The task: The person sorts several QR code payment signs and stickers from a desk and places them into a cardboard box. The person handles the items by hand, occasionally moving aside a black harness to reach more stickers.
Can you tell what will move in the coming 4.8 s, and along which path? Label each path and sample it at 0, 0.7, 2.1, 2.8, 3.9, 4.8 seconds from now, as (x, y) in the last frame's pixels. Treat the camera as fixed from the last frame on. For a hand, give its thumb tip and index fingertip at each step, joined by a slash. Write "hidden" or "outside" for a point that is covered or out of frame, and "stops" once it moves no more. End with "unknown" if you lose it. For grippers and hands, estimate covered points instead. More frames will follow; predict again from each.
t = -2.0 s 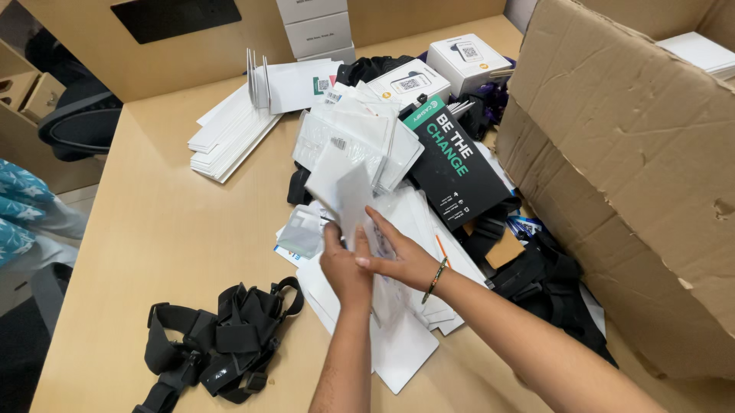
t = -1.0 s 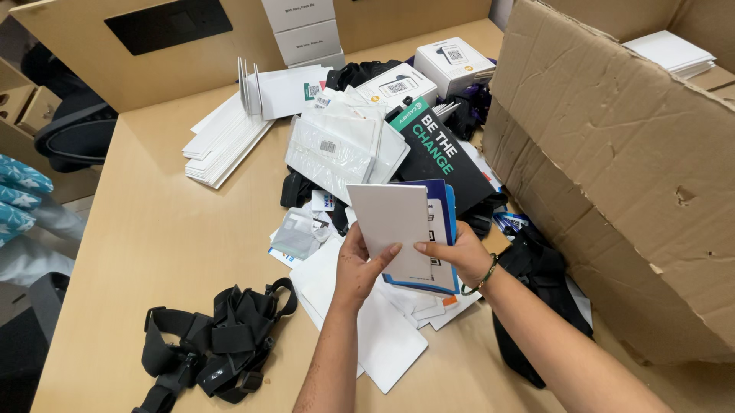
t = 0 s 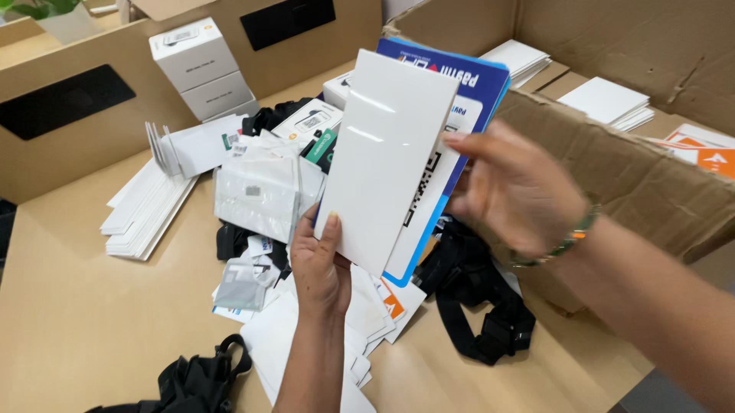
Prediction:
stack of blue QR signs with a white card on top: (404, 161) outside (564, 89) stops
stack of blue Paytm QR stickers with a cream strip: (287, 344) (287, 344) (287, 344) (304, 365) (318, 327) (322, 330)
left hand: (333, 219)/(330, 200) outside/(530, 0) (445, 89)/(439, 97) (336, 377)/(296, 353) (333, 336)/(313, 319) (326, 325)/(287, 323)
right hand: (454, 136)/(431, 127) outside (561, 54)/(558, 8) (358, 287)/(360, 258) (362, 320)/(356, 303) (349, 327)/(347, 294)

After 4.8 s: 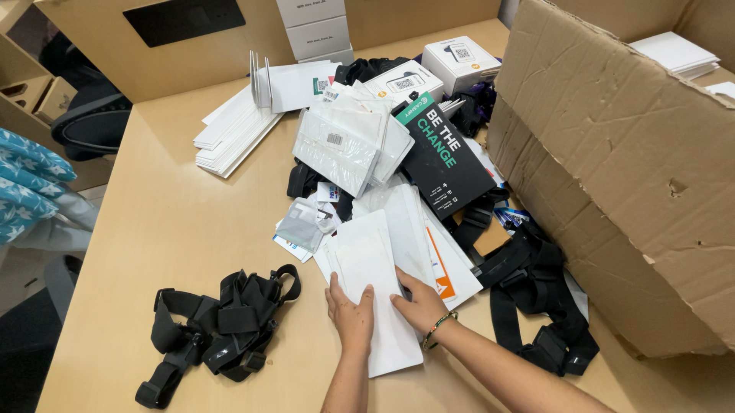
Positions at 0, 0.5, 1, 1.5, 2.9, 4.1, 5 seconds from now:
stack of blue Paytm QR stickers with a cream strip: (370, 293) (367, 299) (341, 302) (335, 253) (374, 241) (411, 198) outside
left hand: (370, 289)/(332, 276) (332, 270)/(352, 265) (337, 288)/(338, 281) (331, 280)/(329, 262) (367, 280)/(343, 251) (345, 237)/(323, 214) outside
right hand: (392, 297)/(396, 266) (372, 288)/(367, 283) (356, 336)/(338, 318) (364, 277)/(361, 266) (401, 267)/(395, 258) (497, 201)/(499, 161) outside

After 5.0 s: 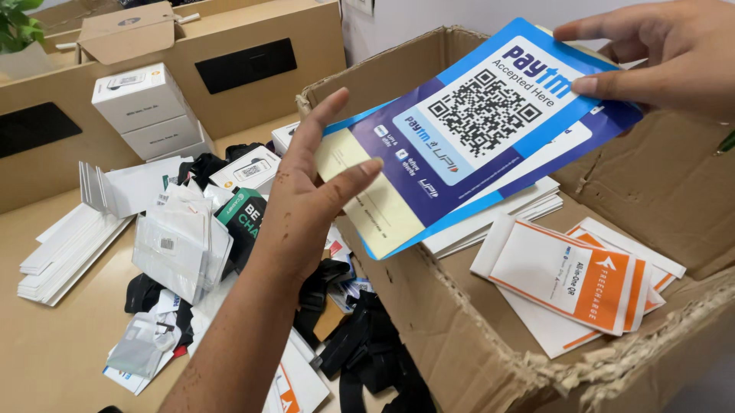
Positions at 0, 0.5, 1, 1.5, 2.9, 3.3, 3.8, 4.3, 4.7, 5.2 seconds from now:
stack of blue Paytm QR stickers with a cream strip: (465, 138) (492, 142) (542, 202) (513, 266) (513, 266) (513, 266) hidden hidden hidden hidden
bundle of blue Paytm QR signs and white sleeves: (281, 373) (281, 373) (281, 373) (281, 373) (281, 373) (281, 373) (269, 365) (270, 373) (264, 374) (273, 371)
left hand: (372, 167)/(341, 94) (420, 167)/(390, 108) (442, 217)/(439, 192) (468, 245)/(471, 210) (306, 303)/(269, 264) (266, 407)/(211, 376) outside/(195, 384) (240, 405)/(177, 390) (230, 407)/(175, 393) (243, 406)/(193, 389)
right hand: (580, 86)/(561, 37) (568, 117)/(553, 64) (598, 173)/(565, 126) (598, 259)/(556, 240) (295, 246)/(300, 209) (191, 372)/(207, 330) outside/(270, 372) outside/(271, 379) (250, 408)/(267, 366) (261, 405)/(278, 367)

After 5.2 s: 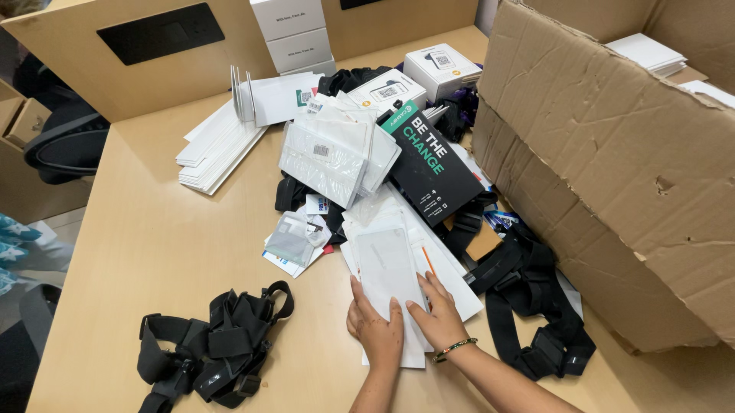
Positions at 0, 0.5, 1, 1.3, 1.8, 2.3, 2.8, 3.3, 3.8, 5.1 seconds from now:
bundle of blue Paytm QR signs and white sleeves: (388, 287) (387, 283) (383, 291) (372, 290) (366, 295) (346, 297) (351, 285) (445, 270) (444, 281) (443, 280)
left hand: (396, 303)/(352, 280) (398, 287)/(371, 274) (386, 279)/(367, 266) (384, 277)/(362, 261) (385, 276)/(353, 247) (374, 309)/(335, 243) (341, 282)/(321, 255) (399, 294)/(342, 270) (347, 283)/(332, 276) (399, 282)/(342, 266)
right hand: (410, 305)/(419, 276) (407, 297)/(416, 267) (400, 295)/(393, 283) (385, 306)/(382, 285) (383, 325)/(367, 301) (368, 355)/(358, 348) (391, 274)/(389, 272) (454, 270)/(451, 271) (452, 278)/(453, 275) (448, 285)/(449, 282)

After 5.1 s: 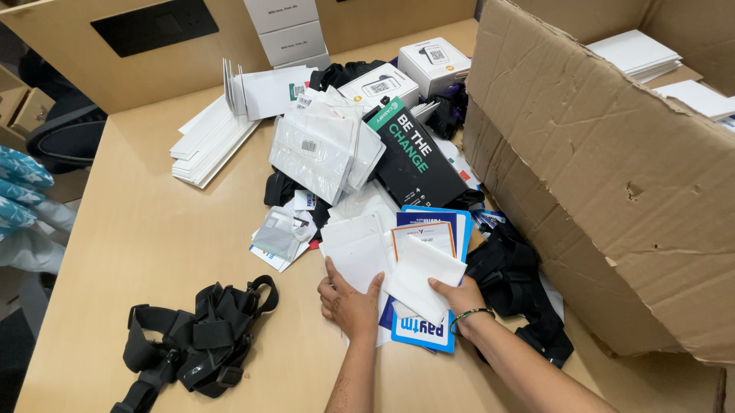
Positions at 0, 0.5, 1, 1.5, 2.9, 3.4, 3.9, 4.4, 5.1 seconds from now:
bundle of blue Paytm QR signs and white sleeves: (427, 275) (428, 276) (420, 276) (417, 273) (402, 259) (390, 289) (548, 122) outside outside
left hand: (383, 277)/(325, 261) (328, 271)/(300, 262) (348, 263)/(338, 243) (417, 283)/(386, 258) (355, 268)/(347, 259) (356, 293)/(353, 286) (396, 153)/(397, 133) outside outside
right hand: (432, 281)/(434, 278) (434, 279)/(436, 276) (433, 272)/(429, 273) (438, 267)/(430, 267) (452, 246)/(445, 235) (430, 281)/(430, 276) (643, 120)/outside outside outside

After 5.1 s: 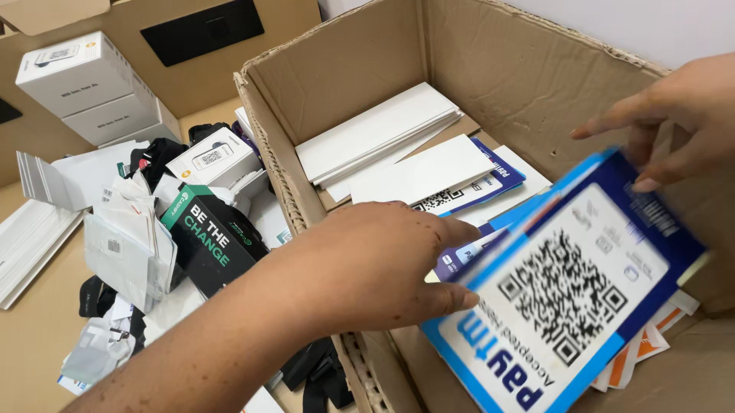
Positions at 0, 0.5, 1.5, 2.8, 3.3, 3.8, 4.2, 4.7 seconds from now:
bundle of blue Paytm QR signs and white sleeves: (563, 293) (541, 363) hidden hidden hidden hidden hidden hidden
orange and white Freecharge QR stickers: outside outside (225, 401) (228, 391) (221, 403) (220, 410) (215, 412) outside
left hand: (468, 297)/(469, 228) (357, 244)/(340, 189) outside/(214, 368) (224, 398)/(177, 380) (200, 382)/(143, 387) (204, 400)/(193, 375) (191, 400)/(142, 399) (192, 397)/(140, 393)
right hand: (635, 180)/(581, 130) (478, 175)/(465, 110) (193, 387)/(202, 349) (260, 412)/(271, 368) outside/(253, 392) outside/(246, 397) outside/(235, 401) outside/(227, 411)

